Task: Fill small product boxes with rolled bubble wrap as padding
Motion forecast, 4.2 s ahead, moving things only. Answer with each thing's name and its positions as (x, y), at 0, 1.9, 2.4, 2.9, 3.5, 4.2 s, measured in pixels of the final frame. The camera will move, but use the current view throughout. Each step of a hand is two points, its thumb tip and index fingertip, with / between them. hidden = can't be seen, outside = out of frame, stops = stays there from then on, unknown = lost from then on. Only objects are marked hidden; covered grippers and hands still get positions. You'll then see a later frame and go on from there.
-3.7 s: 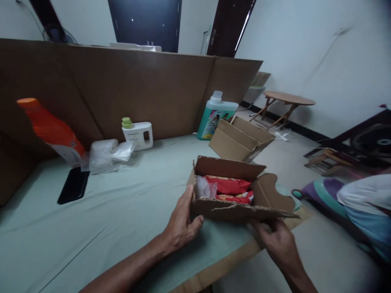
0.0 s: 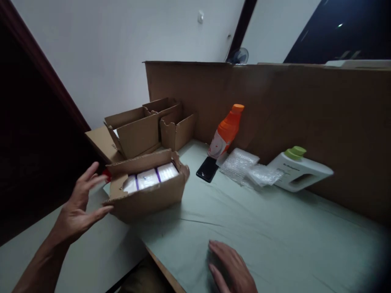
cardboard box with white and purple packs: (147, 187) (251, 228) (249, 227) (281, 213) (283, 210) (283, 210)
long bubble wrap strip: hidden hidden outside outside outside (290, 281)
left hand: (112, 206)/(108, 180) (204, 223)/(201, 208) (202, 229)/(193, 210) (219, 213)/(215, 192) (227, 271)/(228, 249) (201, 236)/(207, 218)

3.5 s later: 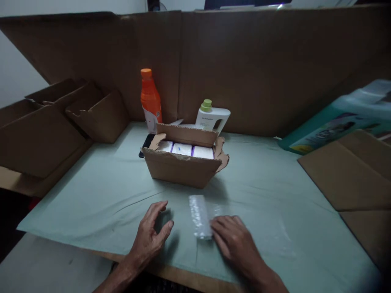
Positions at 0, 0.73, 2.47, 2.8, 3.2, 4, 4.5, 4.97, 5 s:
long bubble wrap strip: (208, 218) (179, 206) (170, 219) (177, 254) (161, 256) (151, 225) (148, 217) (156, 218) (156, 220)
left hand: (167, 219)/(168, 203) (147, 205)/(147, 189) (144, 210)/(145, 202) (151, 193)/(157, 185) (165, 284)/(166, 228) (163, 248)/(162, 216) (164, 237)/(166, 214) (162, 220)/(162, 198) (161, 221)/(162, 198)
right hand: (215, 226)/(207, 226) (200, 214)/(192, 208) unknown

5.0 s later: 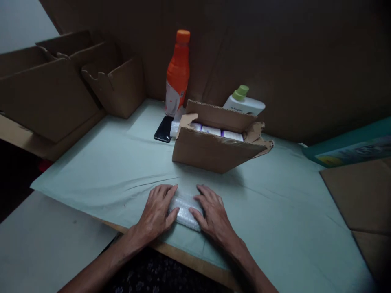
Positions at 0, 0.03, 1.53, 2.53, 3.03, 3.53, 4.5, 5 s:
long bubble wrap strip: (185, 210) (185, 213) (208, 200) (195, 197) (193, 199) (195, 204) (280, 105) (225, 135)
left hand: (175, 206)/(178, 186) (174, 207)/(178, 186) (166, 185)/(159, 163) (177, 193)/(177, 178) (177, 194)/(180, 190) (179, 195)/(173, 194) (220, 131)/(228, 128) (206, 132)/(200, 134)
right hand: (192, 207)/(193, 199) (191, 209)/(192, 204) (234, 210)/(233, 214) (189, 212)/(187, 208) (207, 204)/(201, 200) (214, 205)/(217, 199) (276, 149)/(274, 130) unknown

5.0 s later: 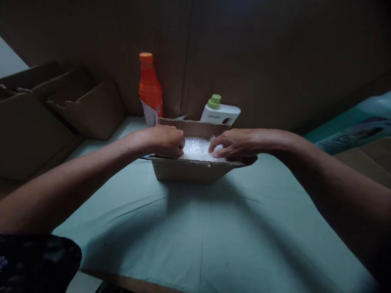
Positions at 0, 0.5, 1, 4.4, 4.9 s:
cardboard box with white and purple packs: (195, 156) (195, 156) (190, 155) (363, 179) (363, 179)
cardboard box with a red snack bag: (90, 110) (90, 110) (90, 110) (42, 180) (112, 203)
left hand: (179, 148)/(174, 151) (188, 139)/(179, 143) (171, 175)/(162, 155) (7, 200)/outside (86, 234)/(76, 211)

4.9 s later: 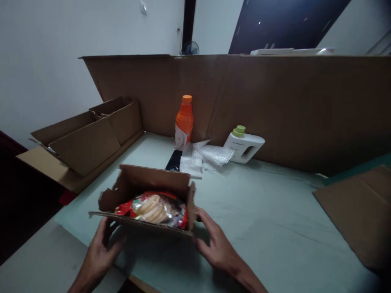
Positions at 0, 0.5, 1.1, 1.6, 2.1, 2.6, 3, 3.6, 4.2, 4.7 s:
cardboard box with a red snack bag: (150, 208) (231, 208) (223, 210) (222, 209) (221, 215) (223, 211) (224, 209) (227, 184) (227, 184) (229, 173)
bubble wrap sheet: hidden hidden (292, 245) (286, 278) (306, 282) (327, 287) (282, 292) (243, 273) (212, 275) (214, 273)
left hand: (125, 232)/(116, 210) (181, 242)/(185, 220) (179, 242)/(185, 230) (195, 230)/(186, 201) (189, 226)/(184, 216) (183, 230)/(175, 212) (194, 223)/(188, 208) (197, 246)/(193, 222) (179, 236)/(177, 219) (194, 189)/(194, 173)

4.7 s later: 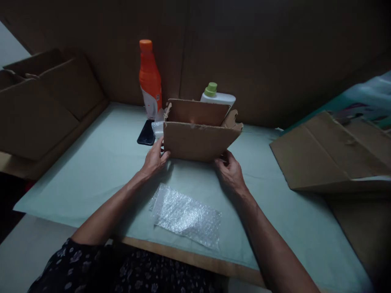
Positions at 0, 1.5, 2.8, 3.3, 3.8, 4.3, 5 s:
bubble wrap sheet: (186, 216) (177, 204) (181, 199) (189, 208) (191, 206) (189, 190) (189, 190)
left hand: (167, 154)/(166, 139) (165, 200)/(171, 187) (152, 194)/(149, 180) (163, 182)/(169, 175) (170, 238)/(190, 216) (181, 204)/(183, 187) (180, 190)/(182, 176)
right hand: (217, 161)/(218, 151) (184, 206)/(179, 192) (206, 199)/(212, 183) (204, 227)/(205, 201) (201, 232)/(193, 228) (196, 222)/(188, 210) (194, 188)/(193, 177)

